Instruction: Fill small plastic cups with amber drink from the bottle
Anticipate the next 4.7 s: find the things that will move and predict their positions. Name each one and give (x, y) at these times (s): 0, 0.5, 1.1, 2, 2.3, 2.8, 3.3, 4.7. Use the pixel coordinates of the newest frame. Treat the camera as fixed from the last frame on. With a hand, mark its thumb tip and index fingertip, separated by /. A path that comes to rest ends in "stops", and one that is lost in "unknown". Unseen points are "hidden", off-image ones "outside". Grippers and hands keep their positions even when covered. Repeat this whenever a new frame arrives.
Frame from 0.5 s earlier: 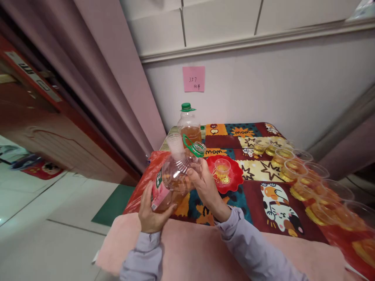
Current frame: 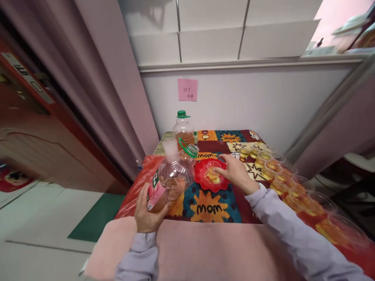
small clear plastic cup: (213, 172) (213, 170) (223, 157) (248, 152) stops
small clear plastic cup: hidden hidden hidden hidden hidden hidden (170, 148) (206, 150)
right hand: (214, 168)/(218, 158) (210, 172)/(212, 161) (221, 156)/(223, 145) (244, 156)/(251, 145) (244, 156)/(252, 146) (196, 142)/(193, 140) (174, 148)/(170, 147) (209, 153)/(209, 155)

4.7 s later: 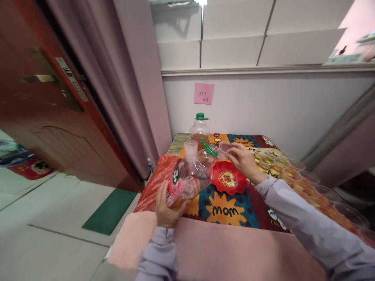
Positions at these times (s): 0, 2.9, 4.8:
clear bottle with pink label: (189, 177) (194, 179) (179, 179)
small clear plastic cup: (224, 151) (231, 173) (231, 173)
left hand: (186, 198)/(167, 182) (170, 189)/(166, 184) (162, 192)/(160, 182)
right hand: (227, 154)/(226, 156) (214, 158)/(207, 158) unknown

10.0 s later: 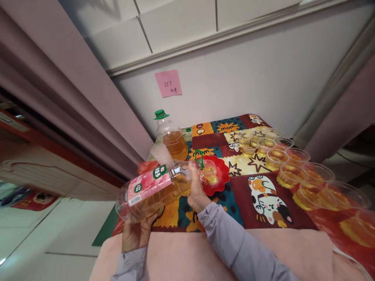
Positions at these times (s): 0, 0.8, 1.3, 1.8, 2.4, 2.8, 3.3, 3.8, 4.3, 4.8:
clear bottle with pink label: (155, 189) (156, 193) (148, 198) (150, 196) (150, 196) (150, 196) (151, 195) (153, 196) (154, 197) (155, 199)
small clear plastic cup: (209, 173) (209, 173) (209, 173) (209, 173) (205, 173) (245, 150) (255, 156) (253, 161) stops
left hand: (130, 210)/(136, 197) (152, 217)/(128, 201) (156, 214)/(125, 202) (154, 214)/(125, 203) (155, 213)/(126, 202) (154, 212)/(124, 202) (154, 212)/(124, 201) (156, 214)/(123, 206) (155, 217)/(123, 210) (158, 217)/(124, 211)

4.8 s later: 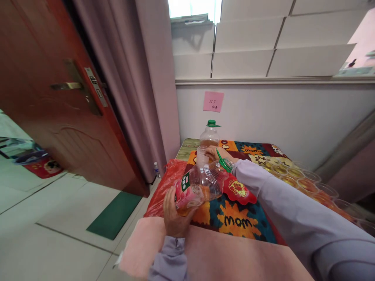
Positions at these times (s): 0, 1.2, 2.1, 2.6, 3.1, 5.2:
clear bottle with pink label: (197, 187) (200, 183) (203, 184) (210, 179) (204, 182) (201, 182)
small clear plastic cup: (203, 152) (240, 181) stops
left hand: (195, 205)/(174, 189) (198, 203)/(177, 185) (172, 191)/(176, 183) unknown
right hand: (206, 154)/(206, 157) (245, 177)/(245, 167) (227, 185)/(223, 169) (224, 184)/(224, 167) (229, 181)/(225, 167) (236, 174)/(220, 169)

